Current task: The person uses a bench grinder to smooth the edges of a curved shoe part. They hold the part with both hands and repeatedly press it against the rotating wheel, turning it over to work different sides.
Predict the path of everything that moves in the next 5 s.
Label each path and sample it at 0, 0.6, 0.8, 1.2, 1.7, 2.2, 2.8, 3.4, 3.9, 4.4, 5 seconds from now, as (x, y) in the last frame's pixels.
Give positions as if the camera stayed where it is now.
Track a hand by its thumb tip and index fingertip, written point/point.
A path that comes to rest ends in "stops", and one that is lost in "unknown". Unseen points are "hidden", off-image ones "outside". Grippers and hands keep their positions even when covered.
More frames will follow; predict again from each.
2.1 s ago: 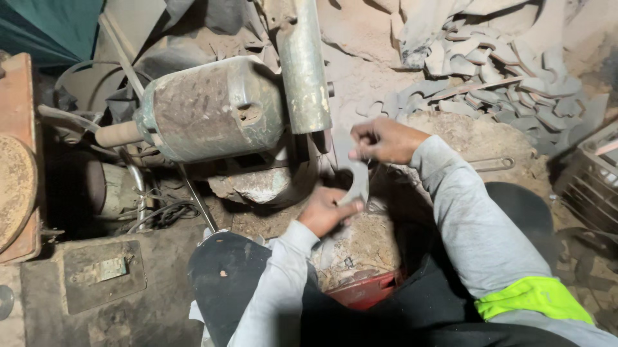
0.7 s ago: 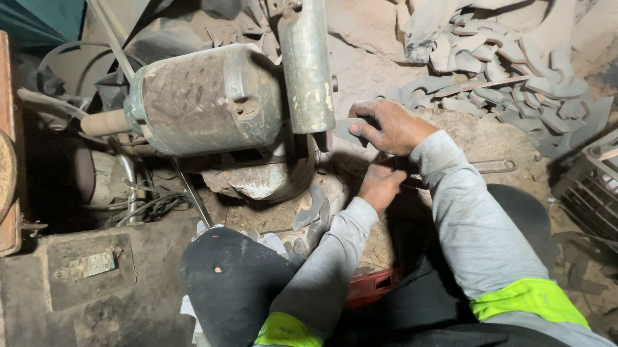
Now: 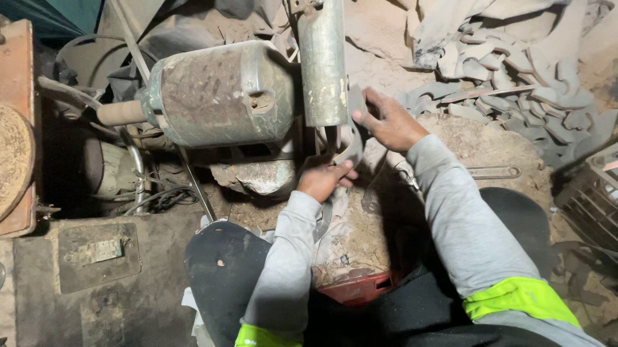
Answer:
curved gray shoe part with orange-striped edge: (355, 135) (376, 156) (362, 152) (357, 149) (357, 140) (362, 158) (368, 166) (360, 138) (348, 122) (342, 134) (341, 134)
left hand: (352, 162)/(352, 162) (380, 195)/(367, 170) (379, 184)/(382, 168) (377, 165)/(387, 156) (375, 154)/(383, 143) (358, 186)/(360, 173) (367, 180)/(364, 175) (373, 168)/(358, 148) (354, 159)/(349, 146) (351, 159)/(347, 142) (350, 161)/(346, 148)
right hand: (354, 114)/(354, 99) (374, 139)/(384, 119) (371, 129)/(370, 128) (355, 120)/(361, 124) (352, 106)/(367, 111) (374, 155)/(371, 144) (382, 158)/(374, 136) (365, 135)/(370, 131) (352, 135)/(356, 120) (348, 134)/(353, 120) (347, 136)/(352, 122)

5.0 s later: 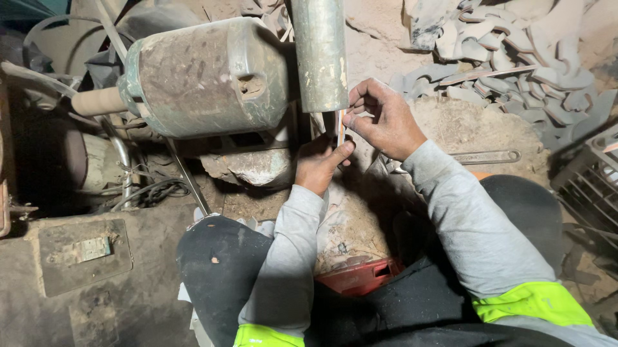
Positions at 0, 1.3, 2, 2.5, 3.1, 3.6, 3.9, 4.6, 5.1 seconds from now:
curved gray shoe part with orange-striped edge: (340, 118) (345, 121) (343, 128) (354, 143) (357, 154) (366, 148) (377, 150) (350, 121) (349, 131)
left hand: (350, 146)/(345, 132) (356, 155)/(351, 134) (354, 169)/(350, 147) (351, 181)/(339, 148) (348, 183)/(338, 152) (344, 178)/(339, 149) (380, 194)/(376, 161) (359, 160)/(357, 135) (355, 168)/(346, 139)
right hand: (346, 118)/(352, 104) (350, 123)/(353, 104) (348, 138)/(351, 119) (363, 159)/(361, 134) (375, 167)/(367, 147) (380, 157)/(366, 129) (385, 150)/(374, 113) (356, 129)/(359, 113) (354, 138)/(352, 119)

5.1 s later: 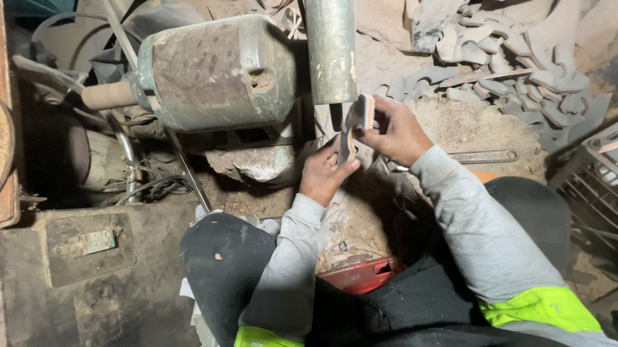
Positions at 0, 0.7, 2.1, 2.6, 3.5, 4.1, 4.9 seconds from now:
curved gray shoe part with orange-striped edge: (351, 127) (345, 124) (350, 159) (346, 132) (353, 122) (346, 138) (352, 199)
left hand: (357, 162)/(348, 135) (351, 152)/(354, 137) (357, 187)/(347, 163) (354, 169)/(358, 154) (359, 161)/(355, 133) (355, 177)/(356, 159) (314, 205)/(315, 195)
right hand: (357, 133)/(354, 115) (351, 121)/(356, 104) (354, 163)/(357, 144) (349, 133)/(353, 125) (358, 126)/(364, 110) (348, 144)/(353, 134) (365, 199)/(359, 185)

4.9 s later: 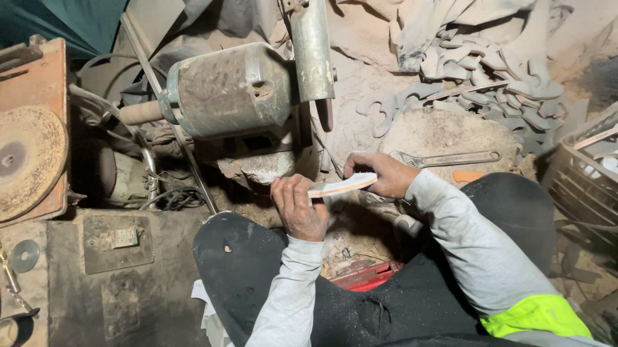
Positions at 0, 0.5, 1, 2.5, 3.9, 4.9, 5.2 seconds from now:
curved gray shoe part with orange-striped edge: (343, 186) (355, 135) (342, 120) (336, 123) (303, 183) (226, 230) (172, 303)
left hand: (311, 193)/(309, 181) (361, 167)/(351, 141) (345, 150)/(346, 134) (341, 151)/(342, 133) (299, 208)/(280, 193) (225, 230)/(212, 211) (182, 304)/(178, 314)
right hand: (355, 186)/(349, 176) (358, 149)/(358, 127) (343, 125)/(345, 115) (337, 124)/(345, 116) (359, 196)/(348, 185) (362, 189)/(360, 177) (347, 219)/(339, 209)

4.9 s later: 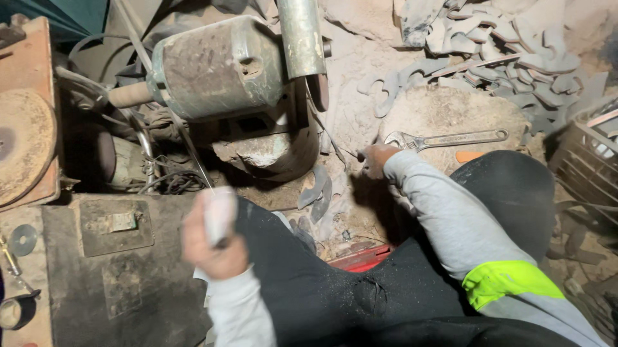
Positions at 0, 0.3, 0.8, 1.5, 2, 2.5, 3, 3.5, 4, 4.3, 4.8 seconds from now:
curved gray shoe part with orange-striped edge: (220, 216) (175, 285) hidden hidden hidden hidden hidden hidden hidden hidden hidden
curved gray shoe part with orange-striped edge: hidden hidden (322, 202) (345, 151) (353, 109) (345, 101) (351, 126) (345, 105) (364, 114) (366, 106) (362, 102)
left hand: (219, 216)/(205, 197) (186, 286)/(182, 295) (186, 229)/(177, 224) (348, 173)/(337, 159) (356, 139)/(364, 147) (344, 129)/(351, 138) (349, 145)/(349, 147) (342, 132)/(350, 138) (388, 146)/(392, 150) (402, 137)/(404, 145) (401, 134)/(402, 146)
right hand: (363, 172)/(361, 160) (348, 202)/(340, 193) (323, 211)/(317, 209) (335, 143)/(337, 131) (352, 98)/(352, 97) (345, 87)/(346, 85) (348, 100)/(358, 95) (343, 87)/(347, 88) (355, 96)/(355, 96) (352, 91)/(356, 92) (349, 89)/(351, 86)

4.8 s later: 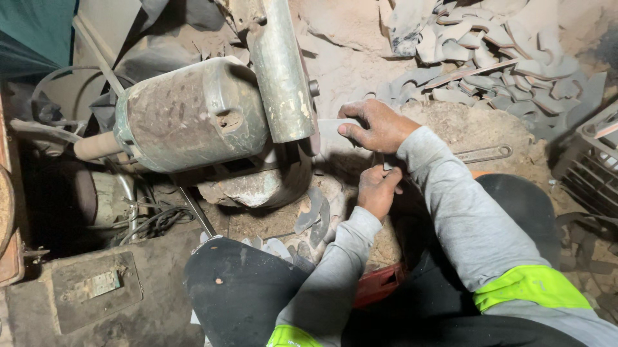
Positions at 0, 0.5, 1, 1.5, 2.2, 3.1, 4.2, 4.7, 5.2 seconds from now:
curved gray shoe part with orange-striped edge: (355, 140) (354, 139) (351, 142) (345, 144) (339, 153) (343, 164) (337, 141) (352, 170) (341, 173)
left hand: (400, 170)/(401, 181) (402, 165)/(405, 173) (353, 170)/(357, 175) (372, 180)/(359, 162) (366, 172)/(376, 167) (372, 185)/(374, 175) (364, 161)/(375, 158) (333, 197)/(330, 192) (339, 182)/(327, 171)
right hand: (340, 130)/(343, 125) (339, 129)/(344, 124) (334, 113)/(341, 107) (348, 127)/(354, 126) (333, 129)/(341, 126) (338, 144)/(350, 138) (327, 116)/(338, 108) (371, 173)/(369, 168) (357, 181)/(364, 175)

